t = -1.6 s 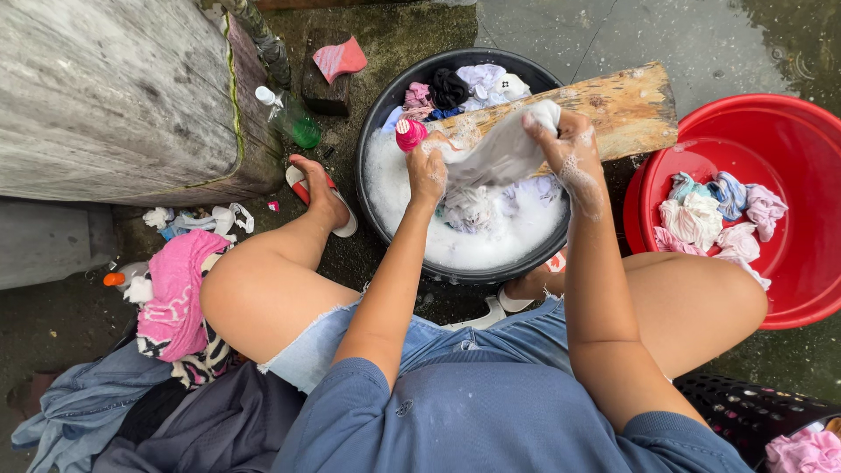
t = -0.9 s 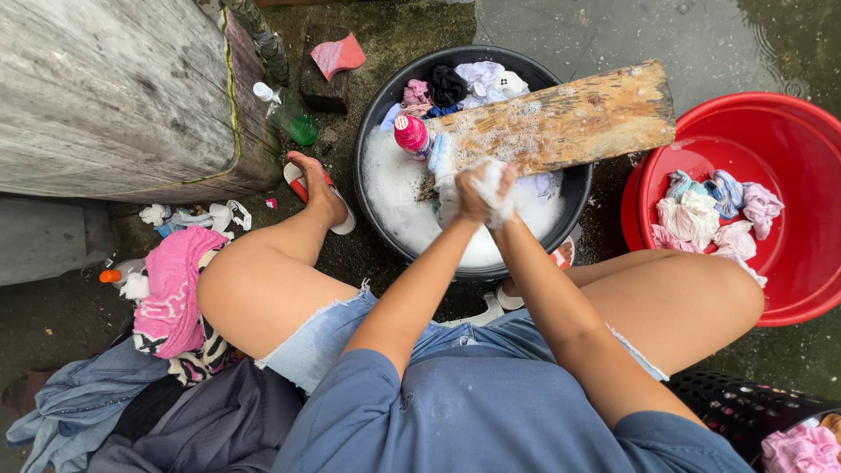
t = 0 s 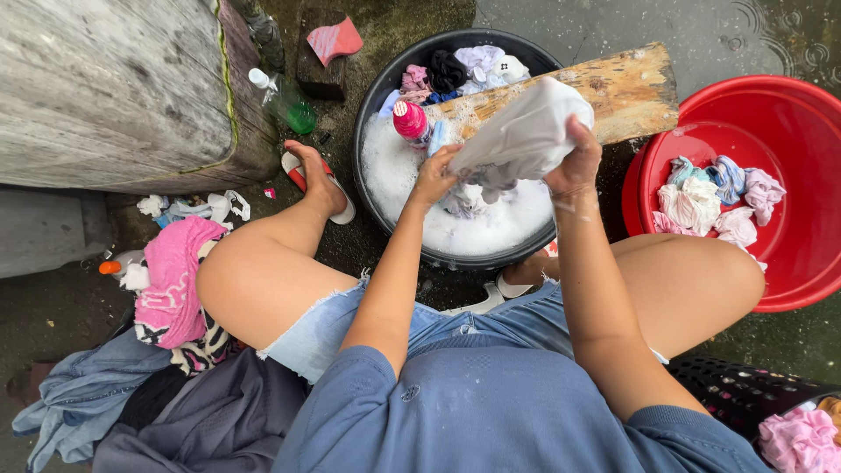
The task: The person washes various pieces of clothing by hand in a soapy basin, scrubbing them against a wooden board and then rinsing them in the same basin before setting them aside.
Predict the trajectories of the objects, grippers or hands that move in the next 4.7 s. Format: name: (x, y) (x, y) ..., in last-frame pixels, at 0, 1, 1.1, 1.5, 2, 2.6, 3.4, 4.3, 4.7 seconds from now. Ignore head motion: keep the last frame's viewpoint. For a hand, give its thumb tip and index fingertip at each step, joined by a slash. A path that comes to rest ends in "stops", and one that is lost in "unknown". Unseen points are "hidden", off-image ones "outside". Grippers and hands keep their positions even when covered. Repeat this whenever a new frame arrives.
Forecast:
white soapy garment: (519, 135) (486, 168) (502, 145) (482, 159) (486, 174) (485, 174) (482, 187) (477, 186) (482, 192)
blue soap bar: (438, 137) (438, 137) (438, 137) (438, 137) (438, 137) (438, 137) (438, 137) (438, 137) (456, 139)
left hand: (475, 173)/(464, 159) (465, 148)/(468, 138) (470, 166)/(464, 142) (483, 142)/(475, 132) (439, 140)/(446, 148) (499, 178)/(489, 162) (453, 148)/(452, 150) (490, 144)/(491, 153) (457, 143)/(446, 131)
right hand: (552, 126)/(530, 109) (547, 136)/(482, 132) (579, 121)/(499, 113) (476, 154)/(471, 154) (543, 146)/(494, 146) (513, 145)/(482, 147) (490, 156)/(479, 160) (491, 159)/(474, 171) (504, 161)/(487, 160)

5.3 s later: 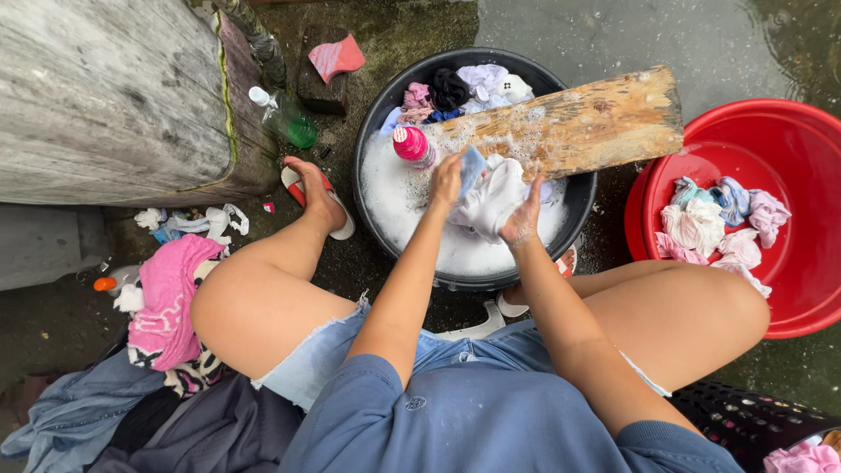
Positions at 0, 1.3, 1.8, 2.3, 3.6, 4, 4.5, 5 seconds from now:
white soapy garment: (497, 198) (482, 209) (476, 199) (488, 194) (456, 206) (493, 192) (470, 214) (470, 213)
blue soap bar: (470, 169) (432, 196) stops
left hand: (464, 161)/(466, 154) (476, 176)/(473, 172) (455, 162)/(449, 163) (482, 193)/(476, 186) (484, 168)/(483, 180) (469, 208)/(460, 188) (467, 163)/(464, 174) (459, 172)/(460, 150)
right hand: (542, 175)/(498, 166) (481, 185)/(468, 186) (506, 165)/(475, 173) (533, 156)/(503, 152) (480, 181)/(464, 186) (546, 157)/(516, 159) (477, 192)/(465, 195) (532, 181)/(473, 180)

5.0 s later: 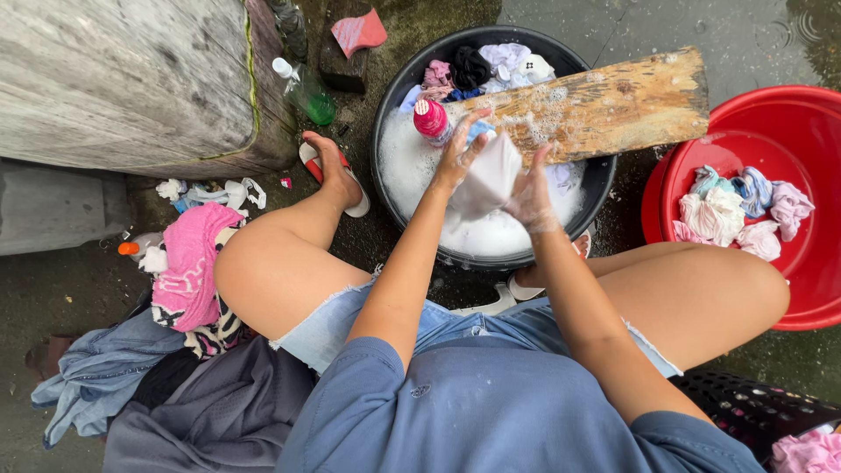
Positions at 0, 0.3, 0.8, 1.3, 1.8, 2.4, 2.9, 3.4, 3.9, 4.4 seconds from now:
white soapy garment: (489, 177) (525, 147) (490, 169) (491, 162) (490, 159) (485, 174) (492, 149) (514, 153) (517, 145) (489, 187)
left hand: (480, 133)/(481, 114) (488, 160)/(486, 151) (492, 141)/(496, 146) (480, 142)/(486, 130) (493, 134)/(475, 130) (488, 132)/(471, 95) (498, 129)/(476, 115) (489, 154)/(462, 122) (526, 150)/(522, 120) (484, 133)/(482, 121)
right hand: (554, 143)/(493, 145) (605, 117)/(556, 102) (501, 138)/(487, 146) (535, 137)/(498, 132) (501, 146)/(476, 150) (525, 136)/(496, 132) (496, 142)/(480, 140) (550, 116)/(505, 122) (488, 160)/(482, 149) (504, 146)/(508, 136)

